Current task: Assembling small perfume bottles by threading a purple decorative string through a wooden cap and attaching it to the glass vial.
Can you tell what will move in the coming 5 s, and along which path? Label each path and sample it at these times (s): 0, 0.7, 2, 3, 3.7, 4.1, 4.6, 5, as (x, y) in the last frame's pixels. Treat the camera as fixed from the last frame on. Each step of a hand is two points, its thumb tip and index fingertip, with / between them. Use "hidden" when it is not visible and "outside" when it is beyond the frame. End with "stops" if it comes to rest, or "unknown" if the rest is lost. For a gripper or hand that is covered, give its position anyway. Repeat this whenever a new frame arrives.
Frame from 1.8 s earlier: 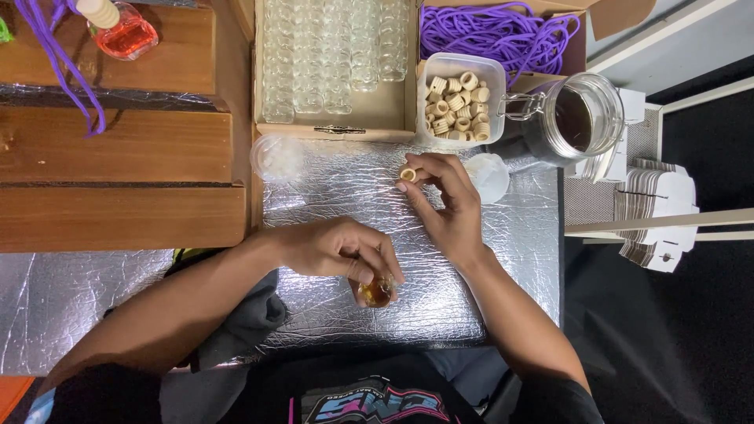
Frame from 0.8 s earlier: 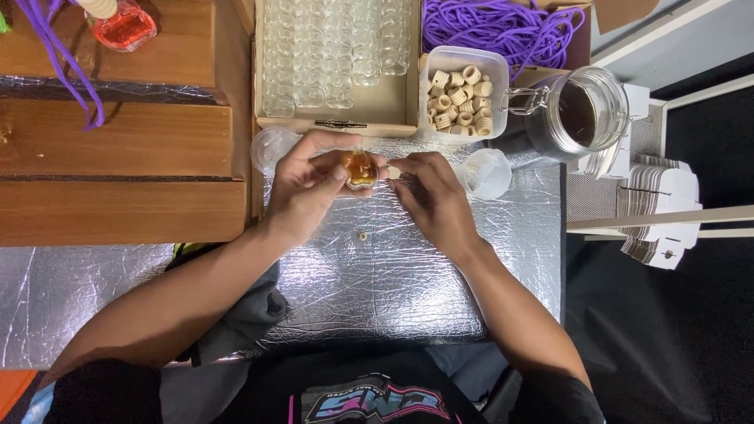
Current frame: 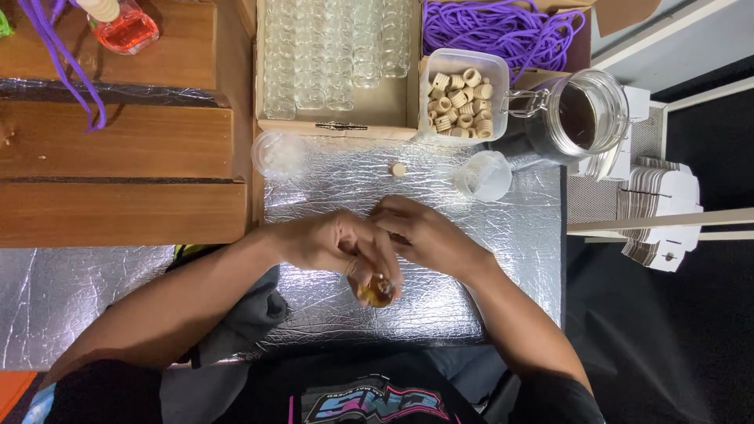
small glass bottle of amber perfume: (376, 290) (365, 311) (379, 214) (379, 201) (385, 231) (378, 203) (379, 203) (368, 180)
purple string: hidden hidden hidden hidden hidden hidden (442, 102) (452, 151)
left hand: (376, 287)/(395, 282) (370, 303)/(391, 303) (368, 213)/(387, 192) (368, 197)/(387, 178) (377, 230)/(394, 215) (364, 201)/(379, 180) (367, 200)/(386, 184) (356, 181)/(371, 156)
right hand: (378, 244)/(375, 235) (363, 226)/(358, 218) (386, 176)/(390, 154) (517, 120)/(505, 115) (520, 23)/(503, 28) (502, 1)/(508, 6) (439, 159)/(435, 151) (422, 246)/(421, 242)

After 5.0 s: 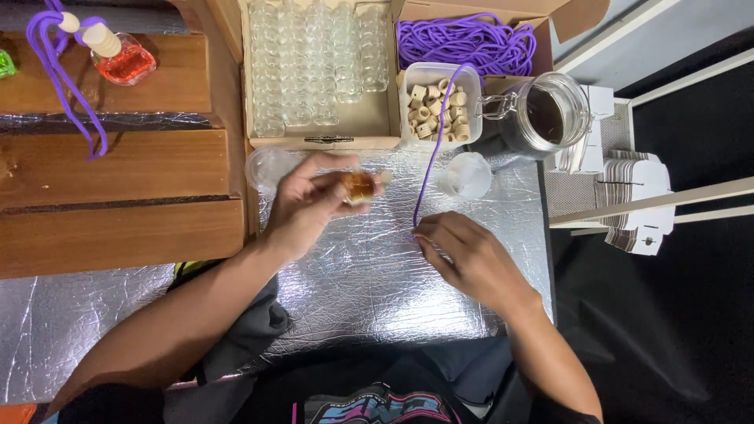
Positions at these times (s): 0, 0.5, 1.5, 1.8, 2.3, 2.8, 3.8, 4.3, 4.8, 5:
small glass bottle of amber perfume: (358, 186) (358, 186) (369, 292) (355, 190) (357, 192) (363, 197) (370, 208) (361, 188) (373, 221) (376, 234)
purple string: (434, 153) (419, 226) (408, 214) (399, 226) (372, 272) (395, 255) (395, 255) (395, 255) (398, 259) (394, 269)
small translucent plastic cup: (467, 175) (467, 175) (467, 175) (467, 175) (433, 178) (449, 169) (463, 168) stops
left hand: (347, 187)/(359, 163) (348, 187)/(357, 159) (372, 283)/(393, 281) (345, 190)/(359, 164) (347, 192)/(357, 166) (349, 195)/(363, 173) (363, 204)/(379, 182) (349, 187)/(361, 161) (365, 218)/(384, 195) (370, 230)/(389, 209)
right hand: (414, 243)/(413, 239) (377, 326)/(374, 328) (436, 197)/(441, 177) (423, 223)/(413, 204) (386, 267)/(378, 264) (440, 199)/(448, 180) (463, 201)/(441, 192) (452, 200)/(455, 201) (434, 213)/(443, 185) (421, 225)/(428, 191)

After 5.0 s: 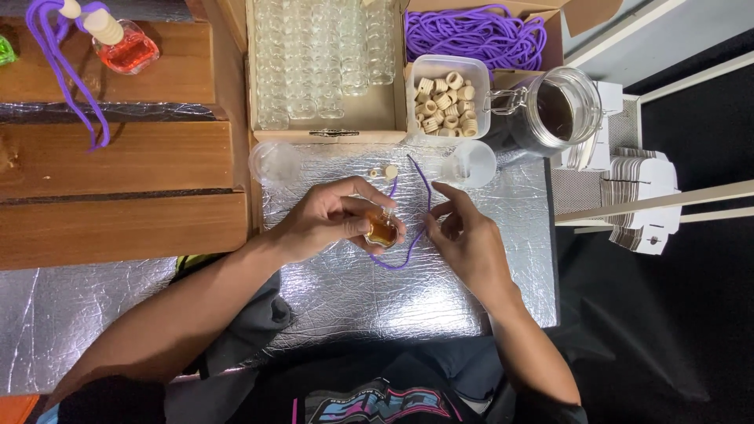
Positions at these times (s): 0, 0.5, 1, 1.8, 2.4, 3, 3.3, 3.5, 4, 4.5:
small glass bottle of amber perfume: (382, 231) (379, 276) (377, 217) (387, 256) (359, 169) (355, 168) stops
purple string: (398, 266) (405, 254) (394, 257) (406, 184) (393, 257) (391, 252) (391, 255) (392, 269) stops
left hand: (375, 226)/(395, 205) (376, 264)/(396, 260) (372, 213)/(393, 194) (385, 259)/(407, 245) (358, 177)/(352, 143) (350, 173)/(355, 158) (347, 173)/(354, 157) (348, 174)/(353, 158) (349, 177)/(358, 151) (372, 203)/(381, 195)
right hand: (426, 222)/(434, 187) (392, 219)/(374, 205) (399, 205)/(391, 202) (390, 232)/(394, 226) (405, 192)/(405, 188) (398, 191)/(396, 186) (395, 195)/(397, 194) (387, 208)/(388, 206) (420, 191)/(425, 194) (388, 212)/(392, 210)

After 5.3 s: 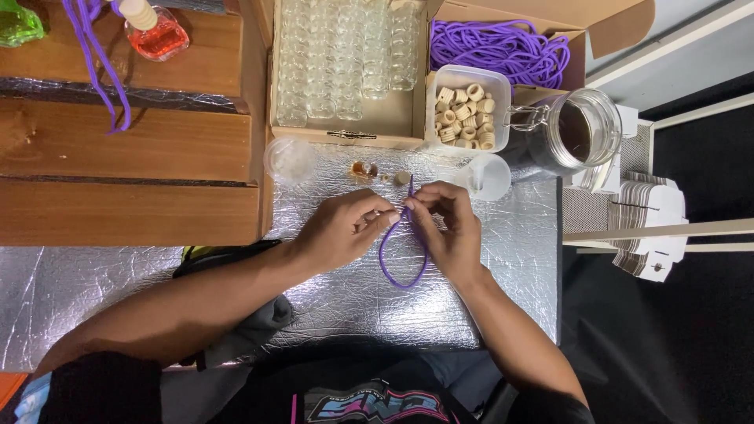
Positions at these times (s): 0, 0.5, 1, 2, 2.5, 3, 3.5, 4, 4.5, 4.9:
ribbed wooden cap: (402, 178) (404, 179) (404, 180) (399, 213) (388, 196) (392, 202) (395, 208) (399, 204) (401, 212) (402, 212)
left hand: (393, 217)/(393, 215) (395, 231)/(395, 234) (356, 350)/(385, 310) (392, 218)/(386, 196) (380, 193)/(400, 182) (385, 199)/(400, 193) (390, 205)/(400, 199) (391, 212)/(396, 193) (393, 219)/(399, 202) (394, 220)/(397, 204)
right hand: (410, 203)/(423, 190) (402, 186)/(412, 167) (401, 188)/(407, 174) (400, 220)/(400, 201) (417, 203)/(414, 191) (419, 209)/(417, 204) (413, 208)/(411, 203) (410, 204)/(410, 199) (401, 210)/(400, 198) (400, 208)/(399, 199)

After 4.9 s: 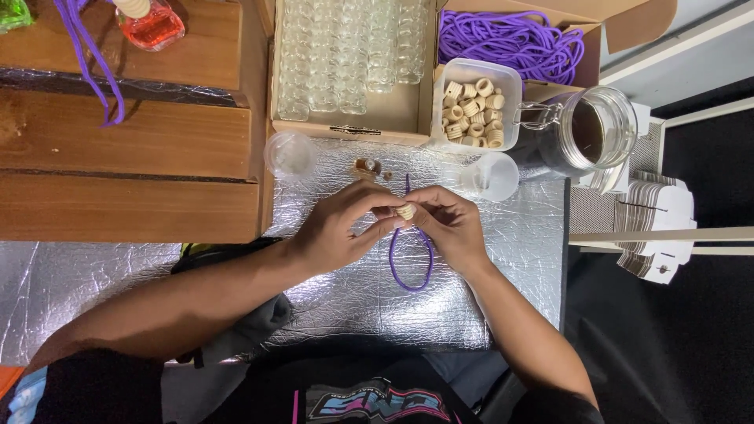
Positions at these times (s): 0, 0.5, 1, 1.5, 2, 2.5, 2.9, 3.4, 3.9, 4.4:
left hand: (398, 221)/(402, 204) (396, 221)/(402, 206) (397, 219)/(404, 203) (389, 205)/(396, 192) (389, 201)/(394, 194) (388, 202)/(390, 194) (392, 208)/(393, 201) (388, 204)/(390, 196) (383, 202)/(385, 193) (390, 205)/(397, 199)
right hand: (404, 207)/(403, 198) (405, 207)/(403, 200) (411, 204)/(406, 198) (413, 204)/(419, 190) (411, 208)/(415, 191) (397, 221)/(409, 190) (402, 215)/(405, 197) (406, 211)/(409, 193) stops

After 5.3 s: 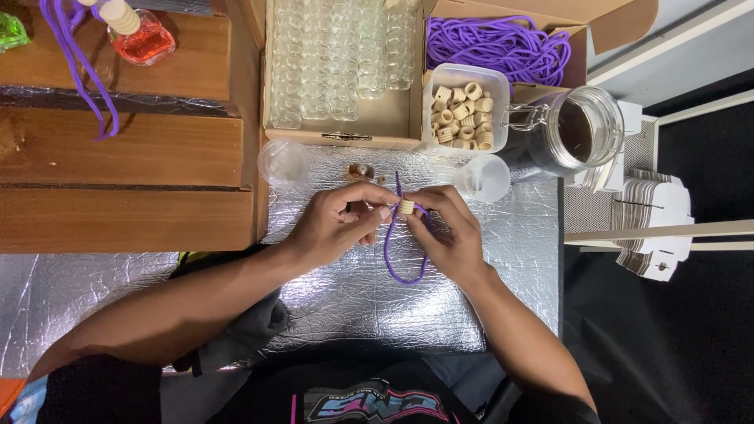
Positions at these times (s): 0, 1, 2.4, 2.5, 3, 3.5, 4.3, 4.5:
ribbed wooden cap: (406, 207) (414, 203) (423, 199) stops
purple string: (405, 281) (407, 275) (413, 258) (414, 258) (417, 255) (418, 252) (419, 246) (419, 244)
left hand: (381, 217)/(395, 203) (384, 226)/(401, 197) (384, 243)/(410, 195) (384, 244)/(411, 194) (385, 250)/(413, 192) (384, 253)/(416, 193) (380, 261)/(417, 194) (379, 264)/(419, 193)
right hand: (406, 211)/(405, 191) (412, 207)/(414, 187) (421, 203)/(426, 185) stops

